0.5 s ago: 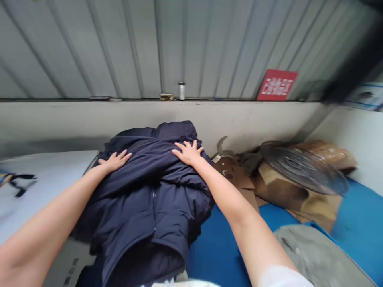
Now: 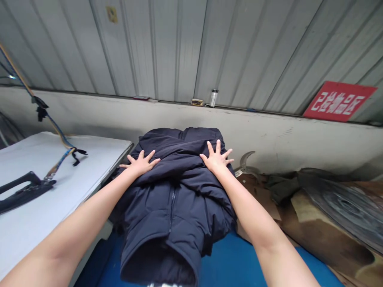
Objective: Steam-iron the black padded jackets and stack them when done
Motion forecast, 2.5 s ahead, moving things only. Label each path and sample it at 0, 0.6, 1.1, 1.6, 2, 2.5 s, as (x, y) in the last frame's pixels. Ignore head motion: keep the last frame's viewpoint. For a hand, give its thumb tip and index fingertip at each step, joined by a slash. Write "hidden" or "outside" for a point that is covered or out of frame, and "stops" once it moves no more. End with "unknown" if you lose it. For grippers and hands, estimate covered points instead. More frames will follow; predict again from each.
black padded jacket: (175, 191) (181, 184) (177, 178) (177, 178) (177, 178) hidden
left hand: (159, 159)/(152, 152) (163, 157)/(153, 151) (159, 156)/(152, 148) (134, 170)/(137, 158) (35, 182)/(42, 163) unknown
right hand: (201, 154)/(211, 142) (204, 146)/(213, 139) (198, 151)/(200, 144) (181, 148)/(191, 144) (97, 152)/(108, 140) outside

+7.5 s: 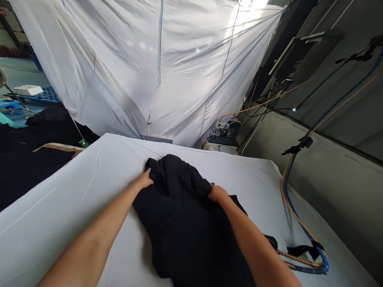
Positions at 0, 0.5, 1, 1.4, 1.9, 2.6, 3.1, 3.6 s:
black padded jacket: (186, 223) (171, 213) (165, 216) (173, 215) (163, 206) (160, 208) (169, 212) (164, 205)
black steam iron: (269, 243) (269, 243) (255, 238) (270, 222) stops
left hand: (153, 182)/(149, 167) (120, 181)/(110, 167) (174, 212)/(180, 187) (171, 200)/(174, 194) unknown
right hand: (211, 195)/(208, 185) (206, 172)/(206, 165) (256, 234)/(251, 231) (237, 189)/(236, 185) (202, 173)/(203, 172) (190, 182)/(190, 179) (234, 191)/(232, 183) (220, 176)/(221, 171)

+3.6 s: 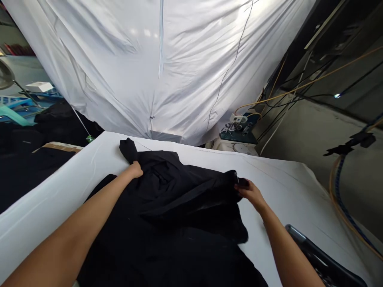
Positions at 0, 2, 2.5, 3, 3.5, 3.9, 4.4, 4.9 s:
black padded jacket: (168, 227) outside outside outside outside (140, 283) outside outside
left hand: (147, 162)/(141, 160) (110, 229)/(112, 237) (140, 190)/(141, 186) unknown
right hand: (241, 189)/(241, 181) (266, 261)/(262, 248) (257, 221)/(261, 217) (253, 251)/(252, 243) (243, 209)/(242, 205) (229, 218)/(231, 205) (237, 217)/(239, 214) (249, 251)/(244, 246)

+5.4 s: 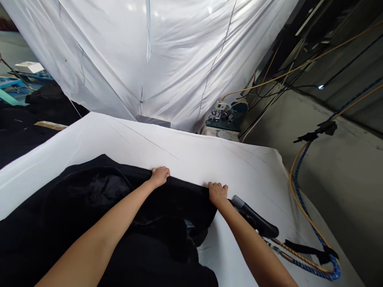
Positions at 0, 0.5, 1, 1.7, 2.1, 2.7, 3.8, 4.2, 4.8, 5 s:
black padded jacket: (111, 227) (112, 234) (112, 234) (112, 234) (112, 234) (104, 244) (72, 211) (72, 204) (72, 206) (74, 208)
black steam iron: (254, 220) (243, 218) (213, 188) (213, 191) (192, 180) (176, 173) (131, 168) (127, 159) (116, 159) (111, 160)
left hand: (167, 174)/(169, 177) (188, 192)/(180, 180) (192, 206)/(178, 177) (176, 212)/(169, 186) (172, 199)/(158, 182) (146, 200)/(138, 186) (100, 159)/(104, 159) (101, 153)/(104, 157) (86, 164)/(86, 169) (84, 167)/(83, 171)
right hand: (212, 189)/(209, 188) (236, 208)/(241, 212) (207, 184)/(214, 182) (205, 191)/(211, 187) (185, 179)/(191, 176) (164, 172)/(172, 168) (117, 167)/(132, 164) (114, 157)/(129, 155) (101, 157)/(117, 155) (96, 161)/(112, 158)

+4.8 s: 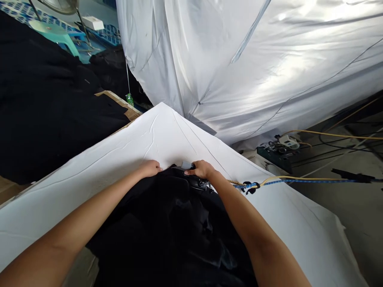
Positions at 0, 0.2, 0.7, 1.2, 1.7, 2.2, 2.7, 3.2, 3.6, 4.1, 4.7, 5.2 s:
black padded jacket: (171, 231) (169, 233) (170, 234) (176, 235) (175, 238) (174, 240) (174, 246) (174, 252) stops
black steam iron: (191, 175) (187, 176) (189, 176) (203, 180) (209, 193) (237, 210) (263, 239) (263, 238) (285, 266) (288, 247) (291, 246) (291, 246)
left hand: (162, 169)/(158, 173) (160, 172)/(156, 174) (145, 156)/(149, 156) (174, 164)/(170, 165) stops
right hand: (184, 173)/(191, 171) (181, 176)/(188, 173) (182, 174)/(189, 172) (200, 176)/(204, 172) (206, 194)/(211, 190) (232, 206)/(236, 204) (260, 236)/(262, 232) (264, 239)/(264, 234) (288, 268)/(287, 262) (292, 242)/(291, 239) (303, 271)/(298, 279) (303, 272)/(301, 279)

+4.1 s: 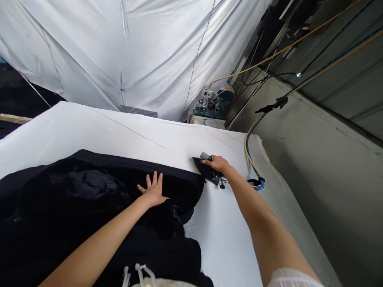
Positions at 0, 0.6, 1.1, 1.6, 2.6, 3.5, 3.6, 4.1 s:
black padded jacket: (102, 219) (102, 219) (102, 219) (102, 219) (98, 229) (97, 228) (96, 229) (101, 225)
black steam iron: (208, 169) (211, 167) (211, 167) (211, 167) (173, 165) (207, 174) (201, 173) (170, 165)
left hand: (168, 199)/(161, 174) (167, 199)/(161, 175) (167, 199)/(161, 174) (172, 196)/(167, 173) (129, 158)/(131, 159) stops
right hand: (202, 162)/(209, 162) (220, 180)/(219, 187) (221, 180)/(219, 186) (219, 180)/(220, 188) (164, 165)/(173, 161) (198, 175)/(205, 172) (194, 174)/(201, 171) (159, 166)/(170, 163)

